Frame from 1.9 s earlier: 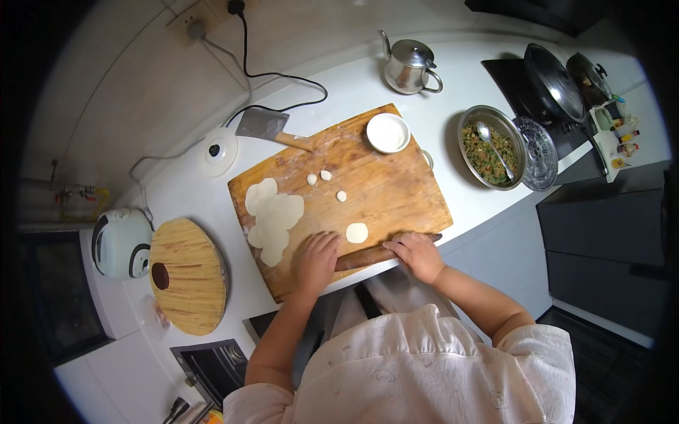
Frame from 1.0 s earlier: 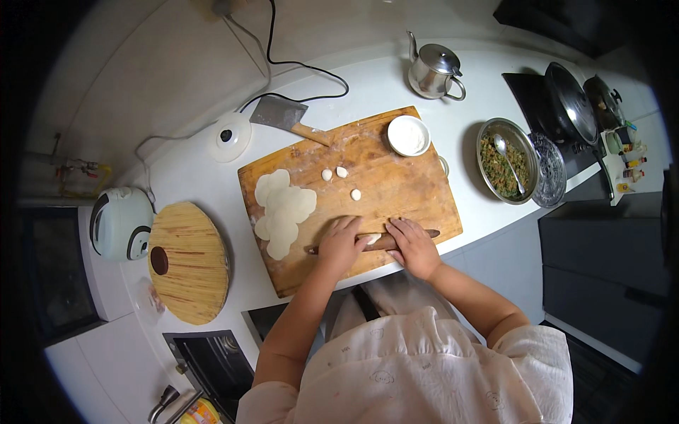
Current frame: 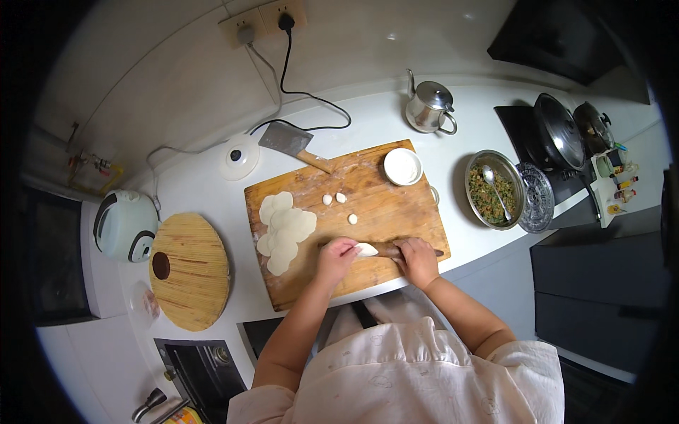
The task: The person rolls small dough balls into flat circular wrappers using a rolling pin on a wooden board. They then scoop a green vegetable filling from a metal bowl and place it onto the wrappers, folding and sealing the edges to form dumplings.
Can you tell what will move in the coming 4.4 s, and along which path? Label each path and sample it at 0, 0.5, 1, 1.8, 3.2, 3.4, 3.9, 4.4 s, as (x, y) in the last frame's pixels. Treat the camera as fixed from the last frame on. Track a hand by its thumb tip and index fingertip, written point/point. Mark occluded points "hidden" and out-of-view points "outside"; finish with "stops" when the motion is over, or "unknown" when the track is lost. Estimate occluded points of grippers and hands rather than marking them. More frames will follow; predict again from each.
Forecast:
dark wooden rolling pin: (384, 250) (388, 202) (395, 215) (395, 215) (379, 234) (374, 262) (367, 254) (375, 273)
flat round dough wrapper: (365, 250) (323, 248) (304, 271) (298, 286) (365, 253) (364, 248) (364, 248) (367, 254)
left hand: (356, 247)/(355, 243) (316, 245)/(317, 239) (297, 268)/(296, 262) (291, 284)/(292, 279) (359, 283)/(364, 258) (349, 293)/(349, 270) (352, 268)/(346, 244) (363, 249)/(363, 244)
right hand: (399, 258)/(397, 243) (408, 212)/(412, 200) (402, 170)/(401, 171) (328, 284)/(321, 256) (413, 253)/(411, 235) (403, 264)/(393, 250) (385, 260)/(386, 229) (393, 276)/(390, 260)

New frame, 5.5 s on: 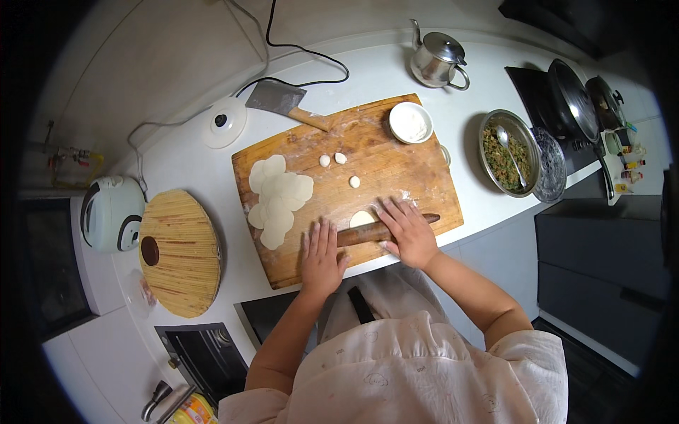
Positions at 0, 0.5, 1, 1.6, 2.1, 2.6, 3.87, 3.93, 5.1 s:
dark wooden rolling pin: (367, 233) (364, 231) (373, 224) (373, 228) (368, 228) (378, 243) stops
small dough piece: (354, 181) (354, 181) (354, 181) (354, 181) (354, 181) (354, 181) (360, 198) (360, 199) (345, 205)
left hand: (344, 254)/(330, 223) (341, 250)/(323, 221) (356, 234)/(342, 212) (355, 263)/(336, 233) (345, 250)/(332, 225) (359, 213)/(354, 212) (358, 202)/(358, 182) (361, 203)/(360, 182) (336, 160)/(327, 140)
right hand: (384, 241)/(380, 206) (382, 237)/(376, 201) (392, 232)/(392, 200) (395, 230)/(385, 208) (390, 234)/(382, 203) (409, 241)/(402, 228) (414, 243)/(405, 228) stops

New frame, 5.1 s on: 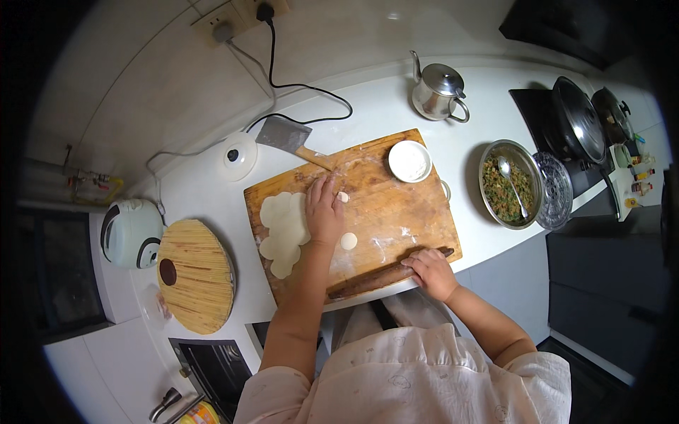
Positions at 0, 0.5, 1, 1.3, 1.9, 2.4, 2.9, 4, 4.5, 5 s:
dark wooden rolling pin: (382, 277) (382, 279) (391, 274) (391, 275) (383, 280) (375, 287) (375, 291) (385, 289) (384, 289) (392, 285)
small dough piece: (348, 241) (348, 241) (348, 241) (348, 241) (348, 241) (348, 241) (348, 241) (348, 241) (348, 241) (362, 203)
small dough piece: (343, 197) (377, 230) (376, 233) (375, 235) (374, 238) (374, 238) (374, 238) (374, 238) (374, 238) (378, 205)
small dough piece: (329, 199) (329, 199) (329, 199) (329, 199) (329, 209) (338, 267) hidden (335, 259) (356, 261) (373, 220)
left hand: (340, 198)/(332, 179) (377, 231)/(372, 216) (410, 224)/(403, 195) (404, 215)/(399, 190) (329, 214)/(329, 204) (340, 256)/(334, 231) (371, 272)/(374, 243) (337, 271)/(332, 263) (355, 275)/(356, 248) (374, 228)/(378, 203)
right hand: (414, 276)/(405, 262) (414, 279)/(406, 264) (418, 276)/(409, 260) (419, 276)/(410, 261) (416, 280)/(407, 265) (404, 286)/(395, 273) (406, 289)/(396, 276) (416, 288)/(407, 275) (416, 286)/(407, 274) (424, 284)/(415, 271)

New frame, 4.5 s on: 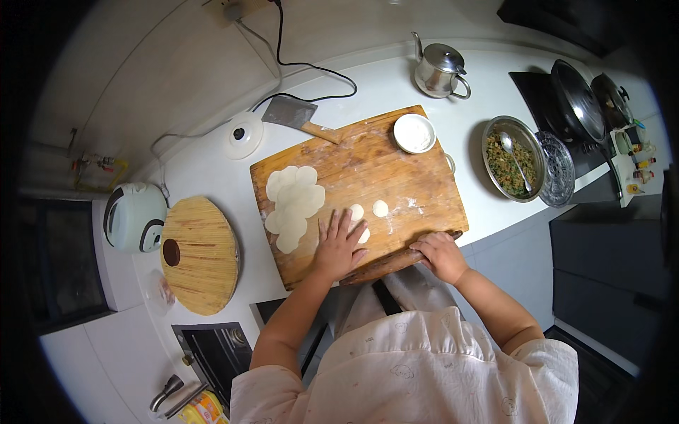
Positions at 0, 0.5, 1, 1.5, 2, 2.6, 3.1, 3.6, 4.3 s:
dark wooden rolling pin: (392, 262) (399, 258) (388, 246) (371, 221) (368, 225) (382, 247) (379, 259) (387, 253) (369, 222)
small dough piece: (356, 212) (368, 175) stops
small dough piece: (380, 209) (384, 177) stops
small dough piece: (363, 235) (379, 195) (373, 234) (373, 234) (373, 234) (375, 233) (354, 236) (375, 227) (365, 233)
left hand: (362, 249)/(362, 221) (380, 202)/(383, 177) (351, 250)/(353, 223) (352, 237)/(335, 208) (347, 241)/(329, 217) (371, 233)/(367, 227) (349, 257)/(354, 234) (382, 237)/(370, 210) (352, 221)/(337, 194)
right hand: (424, 259)/(414, 246) (432, 256)/(422, 242) (419, 246)/(410, 231) (386, 216)/(386, 182) (382, 224)/(378, 191) (407, 245)/(398, 234) (408, 254)/(400, 244) (409, 250)/(400, 239) (385, 216)/(383, 187)

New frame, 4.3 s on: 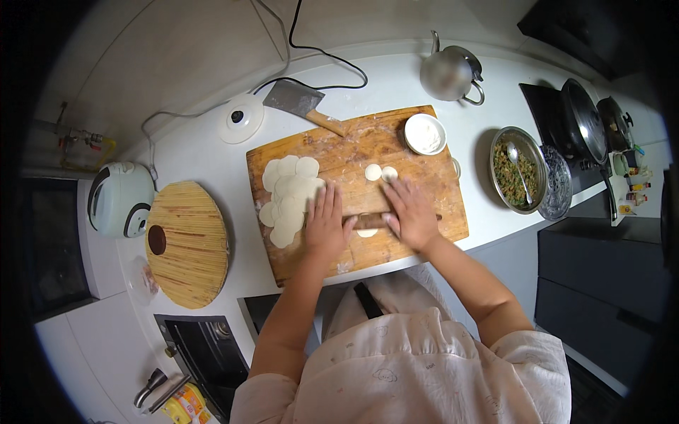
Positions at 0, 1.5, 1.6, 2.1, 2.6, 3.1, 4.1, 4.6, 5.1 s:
dark wooden rolling pin: (369, 220) (368, 221) (367, 215) (361, 222) (369, 256) (372, 230) (369, 249) (376, 258) (387, 250)
left hand: (351, 218)/(338, 189) (350, 217)/(337, 187) (350, 207)/(334, 179) (343, 226)/(327, 201) (366, 227)/(360, 222) (355, 225)/(345, 196) (351, 257)/(341, 232) (365, 231)/(361, 226) (356, 186)/(353, 164)
right hand: (387, 216)/(388, 186) (383, 215)/(387, 184) (382, 206)/(388, 175) (372, 218)/(372, 183) (390, 259)/(383, 244) (389, 230)/(392, 201) (391, 270)/(385, 240) (404, 261)/(398, 248) (415, 256)/(410, 242)

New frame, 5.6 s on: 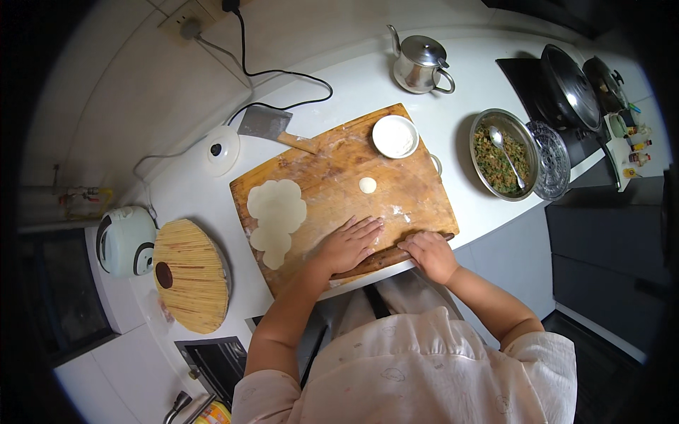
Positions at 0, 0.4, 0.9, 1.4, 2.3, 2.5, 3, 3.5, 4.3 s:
dark wooden rolling pin: (384, 258) (378, 230) (376, 232) (379, 237) (397, 251) (401, 253) (395, 259) (376, 232) (369, 225)
small dough piece: (349, 184) (349, 184) (349, 184) (349, 184) (349, 184) (409, 209) (371, 227) (367, 234) (367, 234)
left hand: (368, 249)/(379, 225) (356, 246)/(346, 217) (361, 252)/(345, 221) (360, 219)/(356, 209) (387, 217)/(387, 201) (405, 232)/(413, 207) (371, 248)/(362, 217) (352, 239)/(339, 210) (344, 228)/(328, 205)
right hand: (412, 255)/(402, 244) (398, 235)/(392, 210) (393, 242)/(390, 206) (400, 241)/(394, 221) (421, 252)/(416, 241) (425, 254)/(420, 244) (420, 257)/(412, 247) (392, 235)/(390, 210) (383, 226)/(381, 192)

